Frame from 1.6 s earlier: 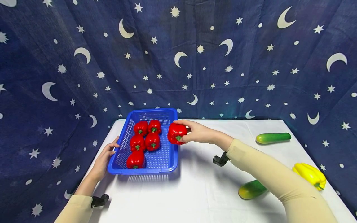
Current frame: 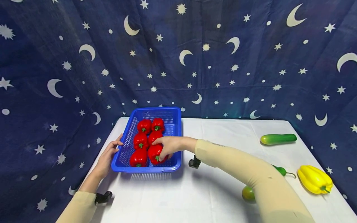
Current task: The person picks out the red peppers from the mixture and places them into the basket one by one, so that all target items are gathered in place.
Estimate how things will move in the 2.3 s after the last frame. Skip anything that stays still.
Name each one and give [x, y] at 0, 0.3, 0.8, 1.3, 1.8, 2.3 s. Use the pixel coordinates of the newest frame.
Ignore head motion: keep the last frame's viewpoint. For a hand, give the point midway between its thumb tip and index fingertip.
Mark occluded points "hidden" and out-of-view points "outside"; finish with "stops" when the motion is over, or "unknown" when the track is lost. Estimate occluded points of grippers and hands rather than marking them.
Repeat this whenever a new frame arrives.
right hand: [156, 153] [156, 155] [156, 157] [158, 157] [161, 155] [173, 141]

